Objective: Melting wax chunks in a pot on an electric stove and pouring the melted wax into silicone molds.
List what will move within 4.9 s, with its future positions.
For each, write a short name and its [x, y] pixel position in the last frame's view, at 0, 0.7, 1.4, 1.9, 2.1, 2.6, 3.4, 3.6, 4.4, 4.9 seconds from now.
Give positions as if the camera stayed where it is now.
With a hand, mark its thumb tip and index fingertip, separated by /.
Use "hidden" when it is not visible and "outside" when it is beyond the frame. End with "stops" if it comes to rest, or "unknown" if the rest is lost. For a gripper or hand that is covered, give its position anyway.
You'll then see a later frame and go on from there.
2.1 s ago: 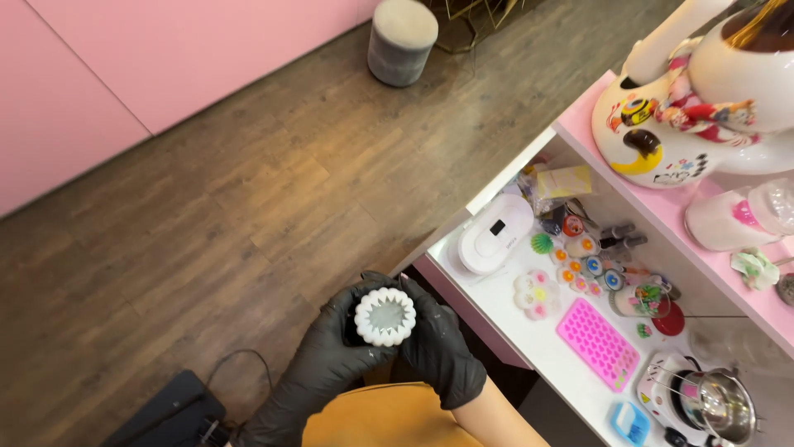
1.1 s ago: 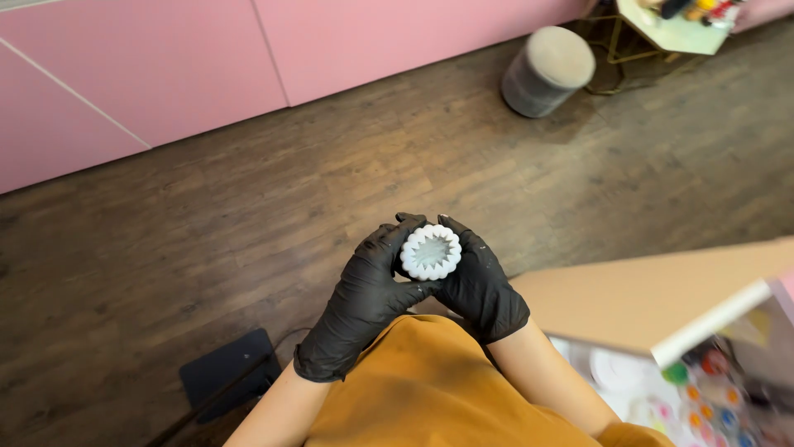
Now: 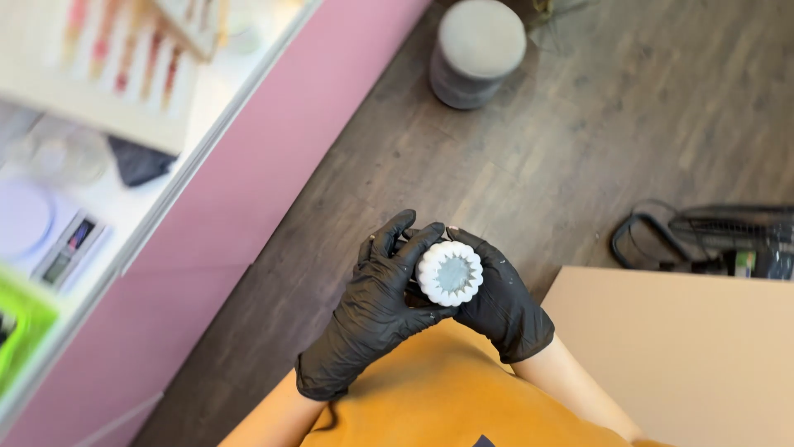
white scalloped silicone mold: [449, 273] [491, 183] [620, 95] [691, 222] [687, 271] [658, 309] [707, 320] [712, 321] [762, 348] [737, 343]
left hand: [451, 315]/[433, 228] [466, 254]/[470, 187] [531, 164]/[568, 109] [598, 245]/[669, 230] [589, 283]/[662, 283] [593, 306]/[667, 323] [630, 306]/[690, 324] [635, 309]/[688, 325] [701, 340]/[736, 345] [681, 332]/[710, 337]
right hand: [456, 232]/[432, 244] [481, 194]/[455, 194] [576, 151]/[554, 137] [608, 243]/[614, 240] [611, 279]/[618, 276] [593, 318]/[594, 315] [642, 325]/[641, 317] [651, 324]/[651, 320] [714, 366]/[700, 346] [679, 348]/[678, 342]

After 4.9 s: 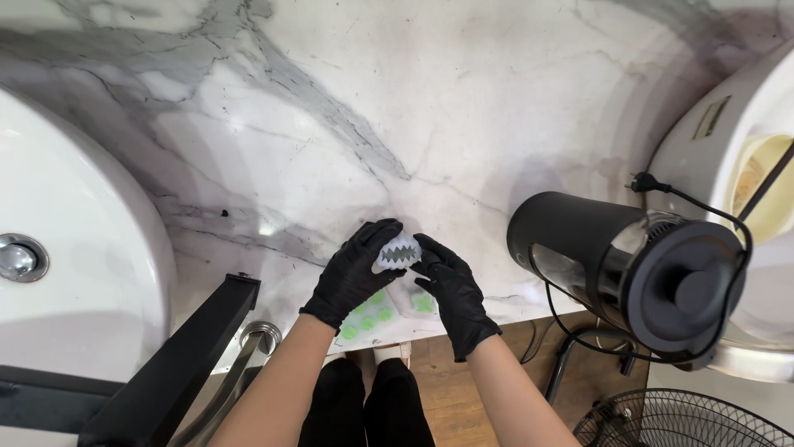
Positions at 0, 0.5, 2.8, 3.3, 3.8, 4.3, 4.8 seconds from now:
white scalloped silicone mold: [398, 253] [415, 244] [479, 378] [479, 378] hidden hidden hidden
left hand: [399, 273]/[397, 228] [410, 265]/[414, 220] outside outside outside outside outside

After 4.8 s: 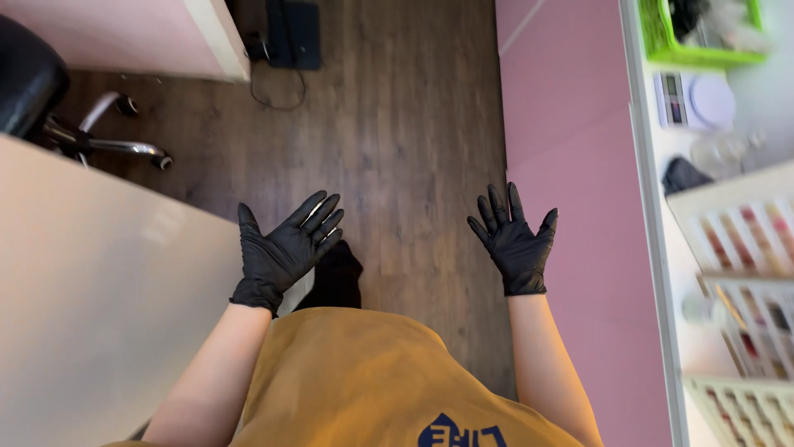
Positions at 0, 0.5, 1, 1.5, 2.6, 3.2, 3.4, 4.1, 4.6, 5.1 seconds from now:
black swivel chair: [22, 81] [22, 81] [22, 81] [22, 81] [22, 81] [22, 81] [22, 81] [22, 81] [22, 81] outside
left hand: [237, 200]/[323, 192] outside/[68, 209] [79, 341]/[107, 333] [163, 415]/[179, 432] [220, 434]/[231, 409] outside/[212, 405] outside/[204, 405] [182, 293]/[178, 273] [76, 313]/[72, 294] [18, 363]/[14, 346]
right hand: [557, 206]/[510, 182] [471, 151]/[431, 133] [506, 68]/[475, 87] outside outside outside/[262, 19] outside/[257, 19] outside/[152, 40] outside/[28, 104] outside

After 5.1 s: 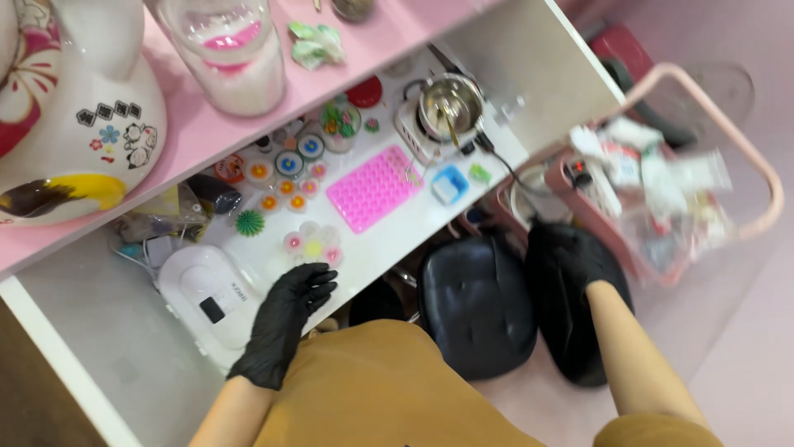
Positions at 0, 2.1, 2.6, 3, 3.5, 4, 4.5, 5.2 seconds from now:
black swivel chair: [479, 304] hidden hidden [408, 266] [408, 266] [408, 266] hidden hidden
left hand: [302, 272]/[320, 268] [310, 207]/[312, 200] [345, 189]/[337, 178] [396, 215]/[392, 206] [408, 207]/[415, 199] [405, 220]/[408, 221] [413, 220]/[420, 225] [447, 190]/[435, 160]

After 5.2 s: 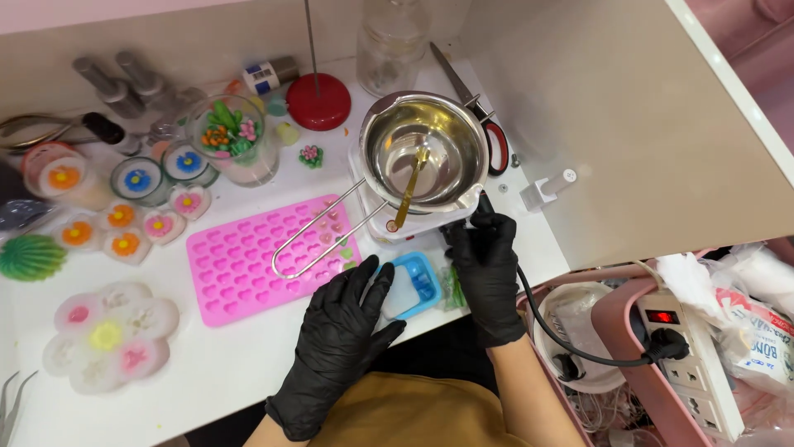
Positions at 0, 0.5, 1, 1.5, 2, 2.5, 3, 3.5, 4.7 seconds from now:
small blue silicone cup: [411, 286] [408, 292] [412, 311] [345, 253] [364, 149] [392, 117] [401, 107] [341, 115] outside
white wax block: [399, 291] [396, 300] [398, 320] [318, 271] [352, 150] [391, 148] [388, 180] stops
blue wax bits: [423, 284] [418, 293] [427, 309] [375, 251] [383, 155] [379, 173] [375, 190] stops
gold stirring spoon: [409, 190] [409, 190] [409, 190] [409, 190] [403, 197] [449, 188] [454, 191] [422, 195] [468, 169]
black stove knob: [454, 232] [449, 238] [448, 235] [440, 241] stops
left hand: [397, 324]/[386, 266] [400, 326]/[388, 262] [396, 355]/[393, 273] [341, 312]/[303, 194] [366, 197]/[352, 100] [374, 130]/[395, 105] [380, 134]/[422, 99] [341, 168]/[326, 53] outside
right hand: [454, 237]/[476, 218] [438, 255]/[474, 217] [444, 248]/[476, 214] [453, 247]/[482, 207] [396, 242]/[380, 219] [496, 202]/[498, 180] [492, 203]/[493, 181] [475, 199]/[471, 177] [463, 172]/[450, 167]

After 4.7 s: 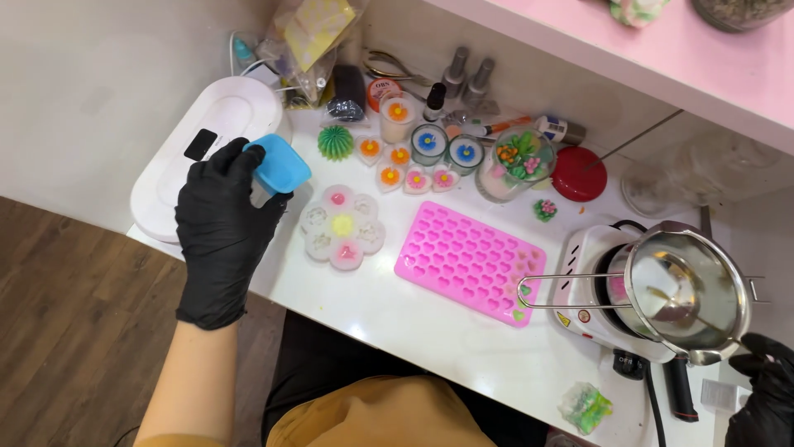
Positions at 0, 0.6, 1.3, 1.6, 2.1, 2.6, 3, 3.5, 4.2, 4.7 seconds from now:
small blue silicone cup: [278, 164] [290, 178] [333, 188] stops
white wax block: [658, 288] [658, 288] [658, 288] [648, 286] [648, 276] [644, 278] [655, 275] [654, 270] [684, 270] [648, 283]
blue wax bits: [624, 285] [624, 285] [624, 285] [624, 285] [624, 285] [623, 268] [623, 254] [625, 253] [634, 278] [627, 278]
gold stirring spoon: [710, 328] [729, 356] [685, 353] [689, 346] [673, 325] [658, 330] [683, 325] [697, 327] [664, 331] [708, 331]
left hand: [283, 198]/[258, 149] [283, 217]/[283, 183] [557, 339]/[568, 270] [552, 329]/[569, 275] [548, 334]/[562, 280] [549, 336]/[562, 282] [551, 336]/[566, 283] [554, 339]/[568, 284] [558, 350]/[573, 288] [554, 349]/[572, 289]
right hand: [705, 327]/[695, 314] [787, 385]/[779, 383] [704, 370]/[717, 358] [709, 371]/[726, 357] [692, 366]/[706, 349] [678, 368]/[698, 354] [711, 364]/[725, 344] [729, 357]/[736, 333] [669, 359]/[680, 341] [779, 371]/[773, 369]

